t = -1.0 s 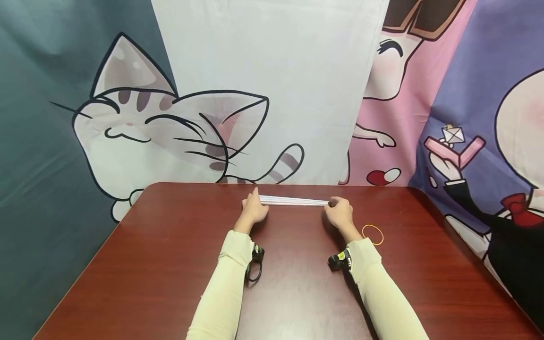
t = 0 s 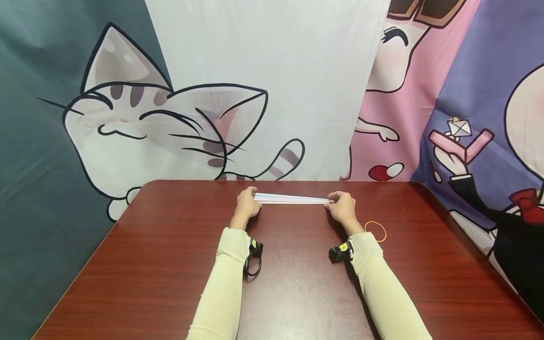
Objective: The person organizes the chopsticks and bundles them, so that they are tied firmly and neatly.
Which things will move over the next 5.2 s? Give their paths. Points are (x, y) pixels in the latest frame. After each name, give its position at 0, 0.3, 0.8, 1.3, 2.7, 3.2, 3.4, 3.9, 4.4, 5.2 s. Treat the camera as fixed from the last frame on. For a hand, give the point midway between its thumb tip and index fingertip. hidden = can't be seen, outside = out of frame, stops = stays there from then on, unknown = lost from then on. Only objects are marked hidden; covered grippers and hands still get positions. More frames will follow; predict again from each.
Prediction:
left hand: (256, 197) (258, 198) (259, 200) (260, 206) stops
right hand: (326, 200) (326, 201) (325, 203) (326, 206) (323, 211) (323, 211) (324, 213) (322, 217) (322, 216) (322, 212)

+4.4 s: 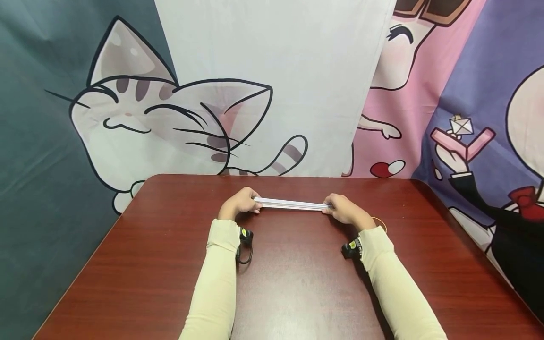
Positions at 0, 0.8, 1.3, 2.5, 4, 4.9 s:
bundle of white chopsticks: (292, 204) (291, 202) (296, 189) (303, 181) stops
left hand: (261, 206) (260, 204) (267, 190) (266, 171) (288, 179) (288, 181)
right hand: (323, 212) (324, 207) (328, 190) (330, 180) stops

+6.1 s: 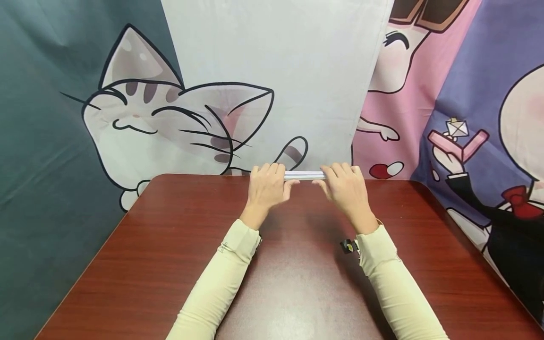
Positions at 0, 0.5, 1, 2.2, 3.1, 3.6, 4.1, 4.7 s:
right hand: (318, 173) (321, 171) (320, 168) (325, 168) (339, 153) (352, 146) stops

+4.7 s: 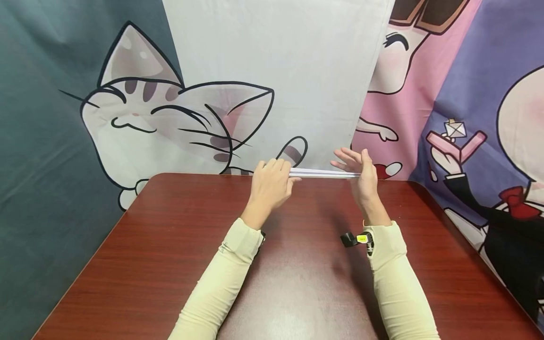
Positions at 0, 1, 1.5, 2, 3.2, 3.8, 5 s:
yellow rubber band: (368, 224) (368, 224) (368, 224) (374, 226) (372, 184) (338, 177) (339, 180)
right hand: (352, 148) (344, 156) (363, 174) (374, 219) (366, 179) (334, 176) (335, 179)

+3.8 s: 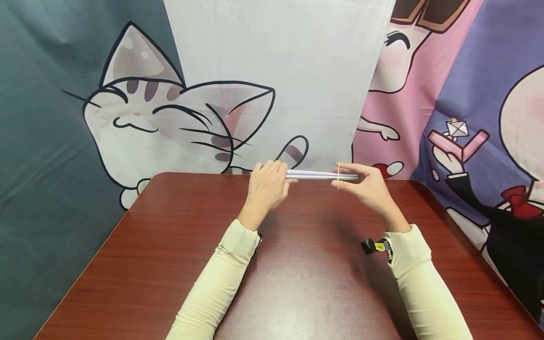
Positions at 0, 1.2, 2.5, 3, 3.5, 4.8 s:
yellow rubber band: (338, 176) (339, 180) (346, 174) (352, 173) (351, 173) (344, 173)
right hand: (335, 176) (336, 179) (346, 169) (352, 164) (350, 166) (342, 171)

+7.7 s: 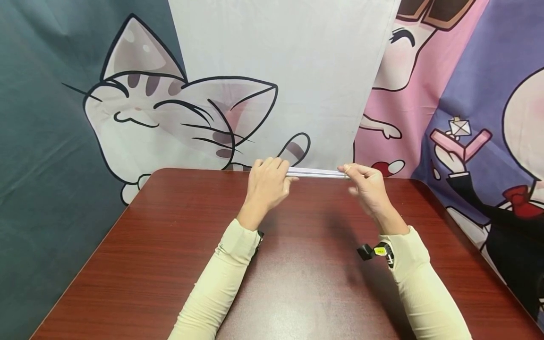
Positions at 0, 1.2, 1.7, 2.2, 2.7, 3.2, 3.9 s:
yellow rubber band: (345, 172) (346, 174) (353, 169) (355, 171) (353, 175) (351, 173) (355, 178)
right hand: (344, 169) (345, 179) (359, 163) (355, 160) (353, 172) (356, 174) (352, 181)

